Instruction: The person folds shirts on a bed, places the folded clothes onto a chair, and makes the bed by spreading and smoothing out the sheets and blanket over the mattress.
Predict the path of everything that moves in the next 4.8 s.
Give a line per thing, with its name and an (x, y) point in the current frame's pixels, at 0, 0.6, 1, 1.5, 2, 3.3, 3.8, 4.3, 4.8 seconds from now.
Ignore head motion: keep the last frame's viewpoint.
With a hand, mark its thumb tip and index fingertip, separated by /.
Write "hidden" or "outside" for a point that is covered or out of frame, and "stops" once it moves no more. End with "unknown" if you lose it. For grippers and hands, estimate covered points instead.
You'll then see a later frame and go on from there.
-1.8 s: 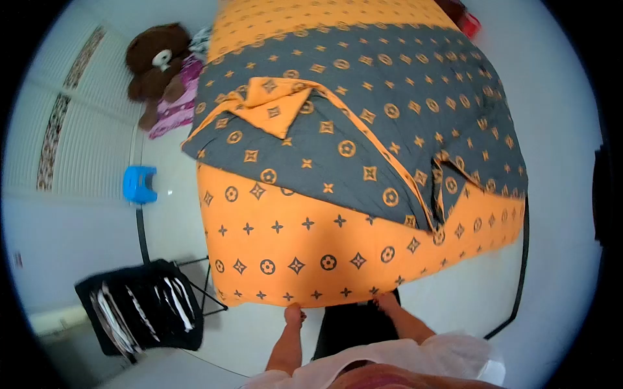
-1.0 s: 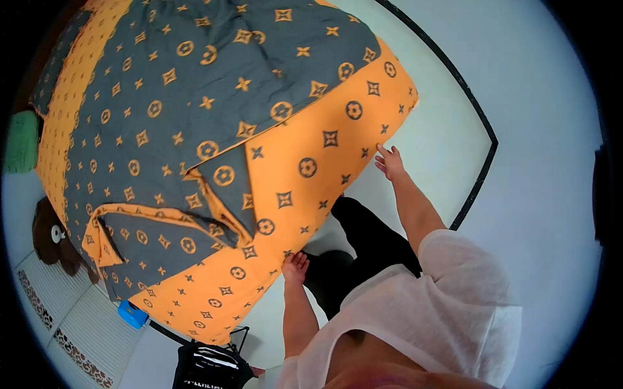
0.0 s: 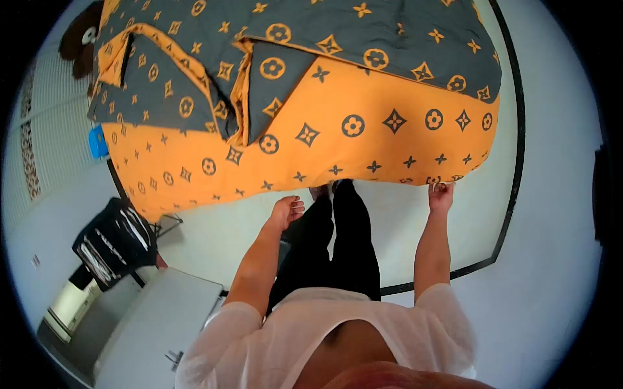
orange patterned bed sheet: (311, 141) (326, 135) (336, 131) (356, 143) (333, 148) hidden hidden hidden hidden
gray blanket with orange pattern: (292, 44) (292, 44) (292, 44) (292, 44) (292, 44) (325, 2) (326, 40) (292, 21) (245, 7)
left hand: (294, 196)/(299, 199) (342, 187)/(347, 189) (362, 191)/(365, 194) (334, 192)/(341, 179) (334, 210)/(340, 207) (196, 169)/(202, 165) (181, 162)/(193, 164) (132, 154)/(145, 153) (172, 129)/(157, 133)
right hand: (454, 182)/(446, 187) (451, 156)/(442, 149) (460, 159)/(453, 152) (482, 195)/(476, 186) (485, 193)/(479, 188) (541, 92)/(542, 93) (546, 86)/(540, 88) (571, 76)/(570, 79) (426, 40)/(424, 42)

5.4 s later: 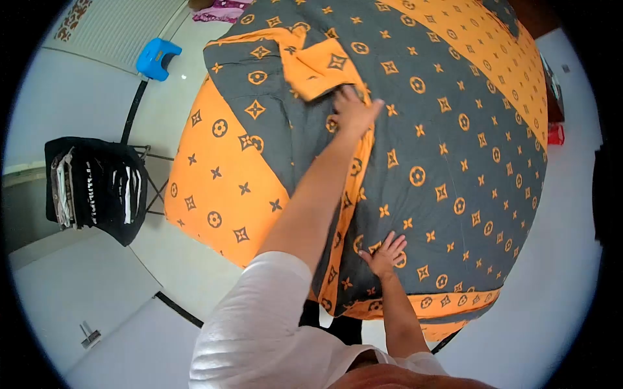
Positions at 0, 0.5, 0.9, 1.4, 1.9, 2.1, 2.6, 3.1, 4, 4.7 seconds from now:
gray blanket with orange pattern: (409, 156) (344, 139) (323, 149) (398, 176) (468, 249) (474, 256) (503, 270) (494, 263) (409, 253) (294, 190)
left hand: (371, 103)/(342, 86) (177, 151)/(182, 151) (153, 224)/(152, 221) (312, 217)/(309, 197) (375, 249)/(367, 239) (437, 291)/(439, 286) (473, 324)/(475, 320) (446, 343)/(445, 339) (358, 360)/(355, 353) (203, 270)/(205, 263)
right hand: (360, 254)/(394, 234) (362, 254)/(397, 232) (361, 252)/(398, 232) (363, 253)/(396, 235) (448, 324)/(457, 320) (420, 354)/(418, 356) (447, 353)/(444, 350) (450, 350)/(449, 347) (427, 352)/(426, 348) (321, 267)/(329, 251)

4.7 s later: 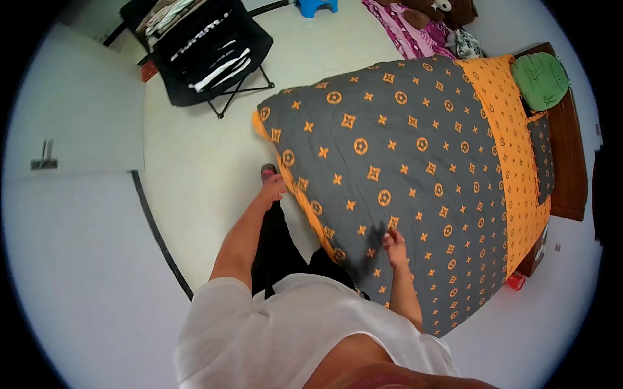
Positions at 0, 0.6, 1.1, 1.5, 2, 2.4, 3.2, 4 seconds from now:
gray blanket with orange pattern: (404, 180) (377, 111) (381, 99) (400, 122) (427, 185) (434, 222) (432, 232) (435, 208)
left hand: (286, 180)/(284, 176) (269, 98)/(272, 105) (253, 84)/(260, 86) (258, 94)/(258, 100) (339, 135)/(343, 119) (370, 149)/(367, 133) (393, 230)/(405, 218) (264, 181)/(261, 180)
right hand: (386, 236)/(391, 230) (313, 183)/(318, 187) (308, 163)/(314, 168) (316, 176)/(321, 181) (348, 174)/(360, 165) (386, 322)/(386, 328) (377, 325)/(376, 328) (367, 320)/(366, 320)

